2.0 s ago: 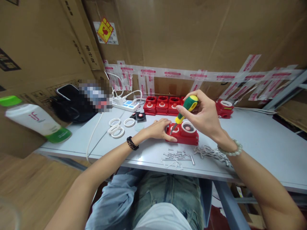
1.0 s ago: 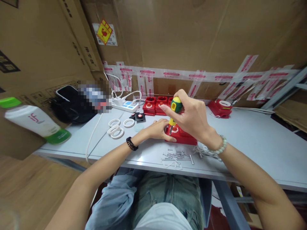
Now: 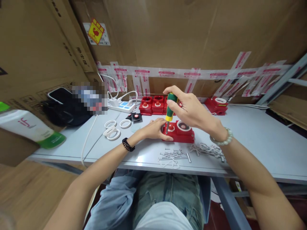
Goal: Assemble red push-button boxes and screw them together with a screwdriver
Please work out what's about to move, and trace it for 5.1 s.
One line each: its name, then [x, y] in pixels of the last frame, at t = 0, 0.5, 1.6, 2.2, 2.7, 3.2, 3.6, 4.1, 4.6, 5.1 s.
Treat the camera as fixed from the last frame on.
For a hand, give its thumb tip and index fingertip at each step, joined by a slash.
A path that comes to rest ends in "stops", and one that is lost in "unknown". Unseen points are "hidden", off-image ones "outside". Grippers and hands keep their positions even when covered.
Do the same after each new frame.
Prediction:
right hand: [168, 102]/[164, 96] [166, 103]/[161, 98] [162, 108]/[166, 101] [166, 112]/[160, 100] [164, 114]/[165, 104] [168, 112]/[163, 102] [165, 102]/[168, 101] [165, 101]/[169, 101] [161, 106]/[171, 102] [166, 116]/[164, 106]

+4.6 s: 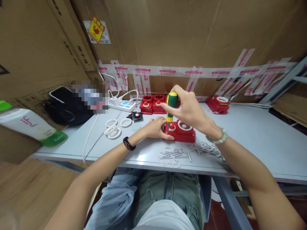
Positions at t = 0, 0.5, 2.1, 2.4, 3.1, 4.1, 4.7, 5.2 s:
green and yellow screwdriver: [170, 112] [170, 114] [217, 138] [213, 130] [207, 114] [202, 127] [204, 124] [203, 120]
red push-button box with white ring: [180, 132] [180, 131] [165, 127] [165, 127] [165, 127] [165, 128] [161, 126] [161, 126]
small metal hammer with cord and screw: hidden hidden hidden hidden [205, 123] [192, 125] [194, 138] [193, 133]
left hand: [174, 140]/[171, 124] [174, 139]/[172, 122] [167, 130]/[168, 116] [168, 130]/[169, 117] [168, 130]/[168, 118] [167, 130]/[168, 118] [192, 136]/[190, 129] [194, 128]/[189, 128]
right hand: [162, 105]/[172, 102] [166, 115]/[165, 105] [210, 142]/[212, 143] unknown

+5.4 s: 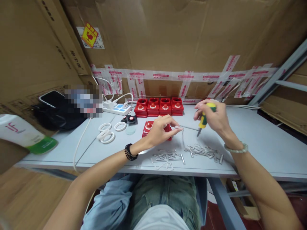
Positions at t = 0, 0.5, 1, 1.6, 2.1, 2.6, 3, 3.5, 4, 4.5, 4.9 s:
green and yellow screwdriver: [204, 119] [204, 115] [202, 117] [201, 117] [196, 116] [196, 115] [195, 116] [185, 122] [186, 124] stops
red push-button box with white ring: [152, 128] [152, 128] [152, 128] [152, 128] [159, 130] [159, 123] [159, 123] [155, 127] [156, 129] stops
left hand: [183, 129]/[178, 129] [179, 128]/[174, 129] [180, 129]/[173, 130] [178, 127]/[173, 129] [165, 140]/[168, 120] [165, 131]/[164, 112] [166, 130]/[164, 112] [163, 134]/[162, 118] [164, 135]/[169, 128] [165, 135]/[168, 132] [165, 134]/[167, 133]
right hand: [196, 106]/[196, 111] [219, 96]/[214, 103] [218, 98]/[212, 106] [219, 101]/[213, 109] [202, 104]/[204, 107] [204, 104]/[206, 106] [203, 104]/[205, 107] [186, 116]/[191, 116] [189, 121]/[192, 123] [189, 119]/[196, 123] [189, 118]/[196, 121]

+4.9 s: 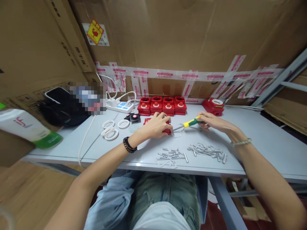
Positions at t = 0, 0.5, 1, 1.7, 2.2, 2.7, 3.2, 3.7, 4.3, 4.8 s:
green and yellow screwdriver: [189, 124] [188, 124] [189, 125] [189, 124] [193, 119] [219, 107] [191, 127] [201, 115] [199, 115] [192, 118]
red push-button box with white ring: [160, 128] [160, 128] [160, 127] [160, 127] [160, 127] [161, 127] [166, 124] [180, 129] [180, 129] [178, 127]
small metal hammer with cord and screw: [193, 128] [193, 128] [193, 128] [193, 128] [193, 128] [193, 128] [181, 131] [193, 122] hidden hidden
left hand: [169, 133]/[171, 131] [168, 133]/[171, 131] [169, 133]/[171, 131] [169, 133]/[171, 131] [168, 133]/[170, 131] [169, 134]/[171, 131] [172, 131]/[175, 127] [186, 138]/[189, 135] [186, 138]/[190, 135] [168, 123]/[173, 117]
right hand: [193, 117]/[199, 120] [192, 118]/[199, 121] [192, 117]/[200, 124] [193, 119]/[199, 124] [197, 110]/[202, 115] [208, 110]/[217, 110] [187, 131]/[191, 131] [195, 119]/[195, 119] [191, 117]/[193, 119] [182, 127]/[180, 114]

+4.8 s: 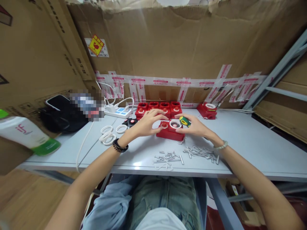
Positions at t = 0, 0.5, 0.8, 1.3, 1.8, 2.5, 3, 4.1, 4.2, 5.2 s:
green and yellow screwdriver: [185, 121] [196, 123] [213, 122] [212, 115] [212, 107] [190, 104] [181, 105] [179, 117] [173, 123] [181, 123]
red push-button box with white ring: [171, 130] [176, 129] [193, 127] [199, 120] [192, 111] stops
red box cover: [176, 108] [176, 108] [176, 108] [176, 108] [176, 108] [176, 108] [176, 108] [177, 123] [169, 129] [167, 132]
red box base with black switch: [177, 114] [177, 114] [177, 114] [177, 114] [177, 114] [177, 114] [175, 116] [175, 129] [167, 136] [166, 139]
left hand: [163, 127]/[168, 121] [159, 129]/[163, 124] [159, 130]/[163, 125] [159, 132]/[163, 128] [160, 135]/[163, 129] [161, 137]/[164, 130] [161, 138]/[164, 131] [166, 137]/[167, 124] [171, 142]/[171, 121] [167, 142]/[170, 125]
right hand: [176, 130]/[175, 118] [186, 130]/[186, 122] [201, 127]/[203, 121] [202, 118]/[209, 113] [193, 109]/[202, 105] [182, 106]/[188, 105] [172, 108]/[180, 103] [174, 124]/[181, 123] [168, 129]/[173, 130] [175, 125]/[176, 126]

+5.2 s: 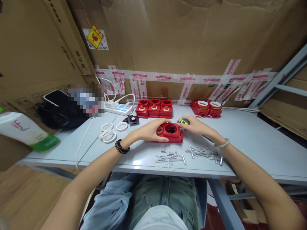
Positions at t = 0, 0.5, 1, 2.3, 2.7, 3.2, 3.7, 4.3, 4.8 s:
green and yellow screwdriver: [184, 121] [189, 117] [196, 110] [184, 125] [186, 126] [189, 128] [194, 133] [194, 133] hidden
red box cover: [169, 131] [169, 132] [166, 121] [166, 117] [166, 117] [183, 116] [186, 115] [189, 117] [186, 117]
white plastic ring: [122, 127] [122, 127] [122, 127] [122, 127] [122, 127] [122, 127] [121, 125] [178, 111] [177, 115]
left hand: [169, 142]/[173, 124] [168, 142]/[174, 125] [166, 132]/[169, 111] [170, 129]/[166, 108] [170, 130]/[166, 109] [183, 135]/[180, 105] [124, 126]/[122, 121] [180, 121]/[180, 102] [182, 124]/[182, 105]
right hand: [177, 124]/[178, 125] [180, 120]/[182, 119] [187, 111]/[189, 113] [179, 126]/[184, 127] [181, 126]/[182, 122] [178, 127]/[178, 110] [182, 119]/[182, 109] [185, 123]/[185, 111] [181, 127]/[183, 114]

